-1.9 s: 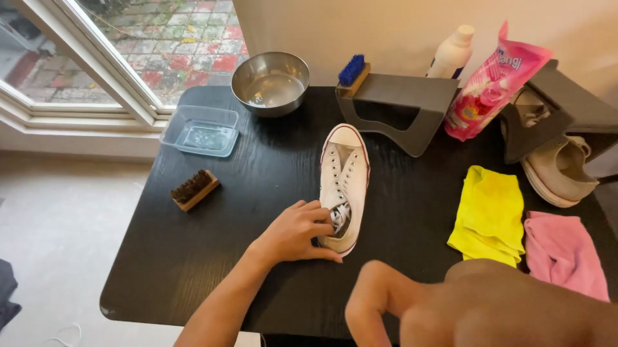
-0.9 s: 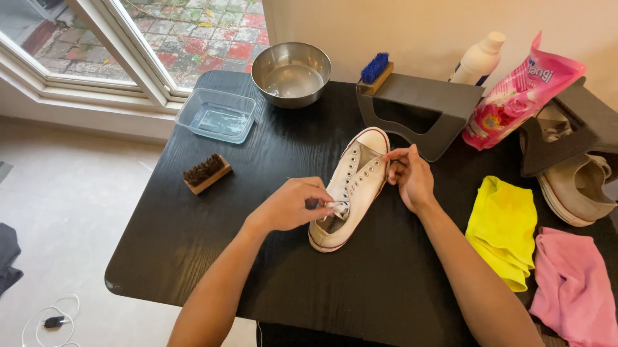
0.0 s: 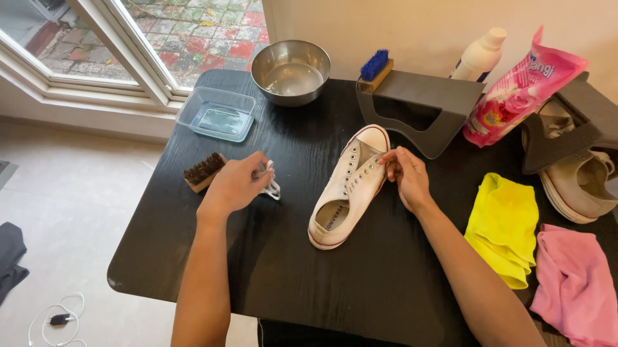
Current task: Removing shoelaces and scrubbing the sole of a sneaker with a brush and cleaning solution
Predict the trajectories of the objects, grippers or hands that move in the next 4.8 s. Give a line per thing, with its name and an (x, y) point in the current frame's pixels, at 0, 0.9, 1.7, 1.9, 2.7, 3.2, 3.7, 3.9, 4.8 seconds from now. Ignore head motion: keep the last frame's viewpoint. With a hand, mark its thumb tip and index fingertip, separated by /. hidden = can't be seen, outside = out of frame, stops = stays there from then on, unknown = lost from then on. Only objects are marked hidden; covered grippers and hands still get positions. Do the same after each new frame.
white canvas sneaker: (349, 187) (347, 185) (350, 181) (352, 180) (335, 163) (336, 168) (346, 176) (345, 175) (356, 190)
white shoelace: (270, 183) (245, 181) stops
left hand: (270, 174)/(266, 171) (317, 182)/(326, 185) (344, 250)/(348, 196) (342, 240)/(341, 206) (300, 169)/(288, 187) (301, 164)/(293, 186) (298, 159)/(305, 167) (295, 161)/(299, 164) (320, 222)/(328, 177)
right hand: (400, 147)/(384, 156) (358, 182)/(352, 178) (371, 188)/(371, 174) (356, 198)/(357, 185) (389, 158)/(401, 135) (360, 180)/(381, 138) (377, 199)/(375, 143) (377, 203)/(374, 144) (379, 322)/(343, 319)

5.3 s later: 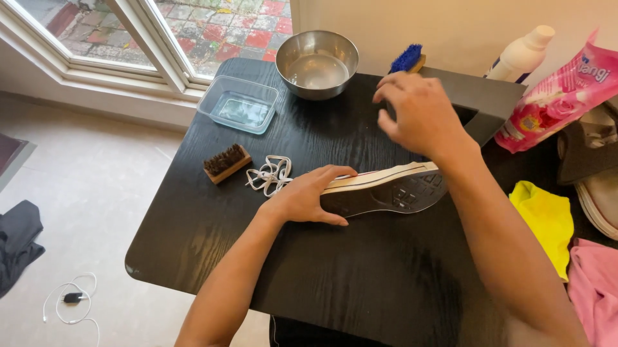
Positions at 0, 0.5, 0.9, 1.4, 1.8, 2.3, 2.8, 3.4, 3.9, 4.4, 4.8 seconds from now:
white canvas sneaker: (380, 191) (384, 189) (383, 189) (382, 190) (380, 190) (377, 191) (393, 187) (375, 189) (385, 188) (381, 186) (380, 186)
blue-bristled wooden brush: (408, 60) (408, 60) (408, 60) (401, 69) (366, 91) (300, 138) stops
brown-bristled wooden brush: (227, 164) (227, 164) (227, 164) (227, 164) (227, 164) (227, 164) (225, 169) (317, 60) (485, 52) (457, 49) (401, 44)
left hand: (347, 228)/(355, 174) (345, 228)/(356, 171) (344, 228)/(357, 171) (344, 227)/(357, 174) (344, 227)/(357, 172) (344, 227)/(356, 172) (345, 227)/(347, 193) (344, 210)/(352, 172) (346, 208)/(352, 173) (340, 197)/(352, 171) (339, 197)/(351, 171)
right hand: (384, 120)/(382, 100) (425, 115)/(418, 94) (438, 105)/(429, 88) (387, 98)/(419, 29) (361, 126)/(359, 59) (294, 163)/(283, 111) (249, 165)/(226, 152) (327, 72)/(327, 53) (491, 57)/(499, 55) (465, 47)/(469, 41) (408, 29)/(406, 31)

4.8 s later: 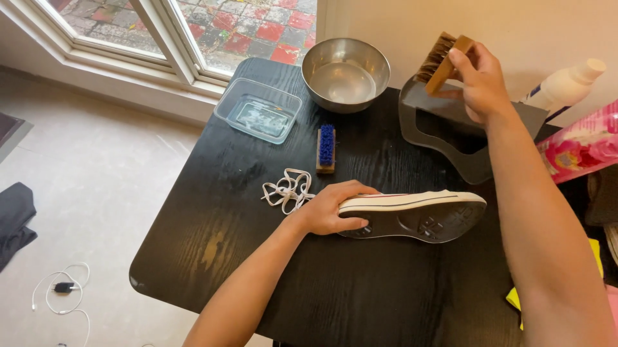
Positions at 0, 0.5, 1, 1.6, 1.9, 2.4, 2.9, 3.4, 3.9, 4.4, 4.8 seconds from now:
white canvas sneaker: (411, 215) (406, 213) (400, 212) (399, 210) stops
brown-bristled wooden brush: (444, 63) (362, 51) (342, 70) (346, 72) (343, 72) (343, 76) (343, 73) stops
right hand: (454, 49)/(450, 49) (358, 64)/(365, 38) (349, 82)/(347, 64) (351, 82)/(349, 65) (346, 85)/(349, 69) (346, 86)/(348, 70) (346, 86)/(347, 75) (343, 84)/(348, 79) (338, 83)/(343, 77) (341, 82)/(346, 80) (344, 82)/(346, 69)

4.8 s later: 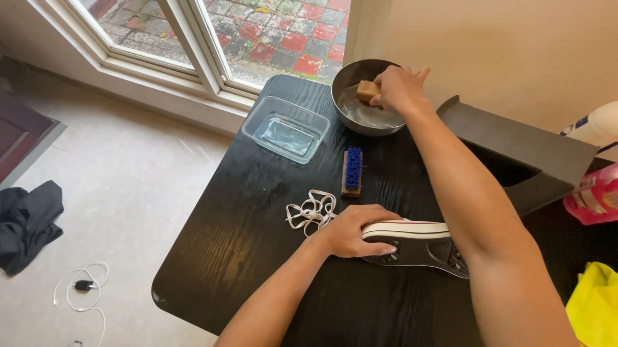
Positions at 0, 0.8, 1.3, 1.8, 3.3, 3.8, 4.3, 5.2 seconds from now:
brown-bristled wooden brush: (370, 93) (366, 99) (374, 76) (391, 64) (412, 86) (404, 84) (413, 83) (409, 73)
right hand: (373, 103)/(376, 89) (370, 107)/(373, 93) (369, 84)/(381, 71) (389, 71)/(402, 55) (412, 96)/(419, 76) (406, 91)/(414, 74) (412, 94)/(421, 74) (407, 75)/(424, 43)

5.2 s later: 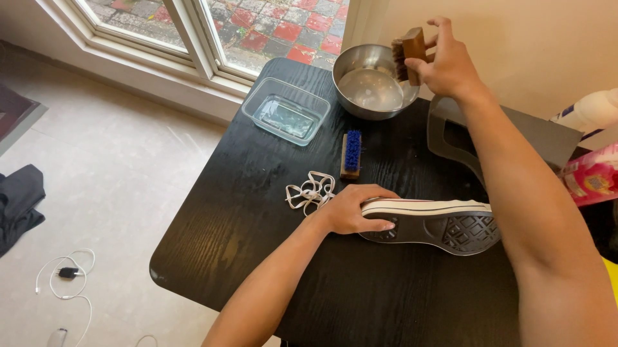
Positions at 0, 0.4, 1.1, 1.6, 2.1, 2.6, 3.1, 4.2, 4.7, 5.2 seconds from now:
brown-bristled wooden brush: (409, 57) (393, 63) (385, 75) (395, 63) (389, 63) (392, 47) (432, 36) (431, 45) (410, 62) (402, 64)
right hand: (408, 59)/(426, 28) (391, 75)/(408, 29) (378, 88)/(390, 54) (391, 77)/(408, 43) (384, 74)/(395, 56) (391, 50)/(401, 32) (437, 44)/(454, 23) (422, 70)/(440, 26) (404, 84)/(411, 55) (392, 87)/(414, 62)

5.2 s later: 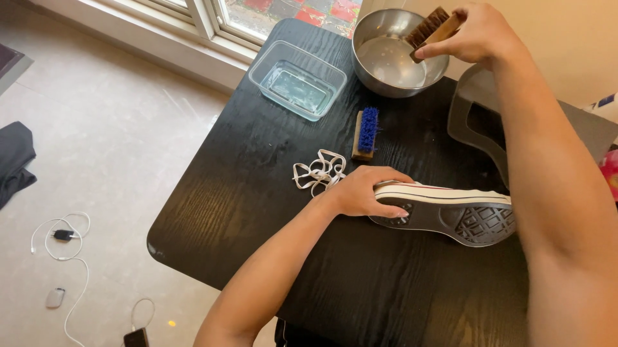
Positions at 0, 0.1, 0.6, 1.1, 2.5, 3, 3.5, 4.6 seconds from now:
brown-bristled wooden brush: (433, 33) (438, 43) (440, 48) (449, 52) (495, 70) (448, 37) (452, 46) (447, 48)
right hand: (418, 60)/(445, 32) (424, 68)/(447, 45) (429, 75)/(452, 47) (444, 78)/(462, 33) (486, 91)/(507, 58) (435, 67)/(469, 18) (438, 70)/(471, 29) (430, 77)/(465, 35)

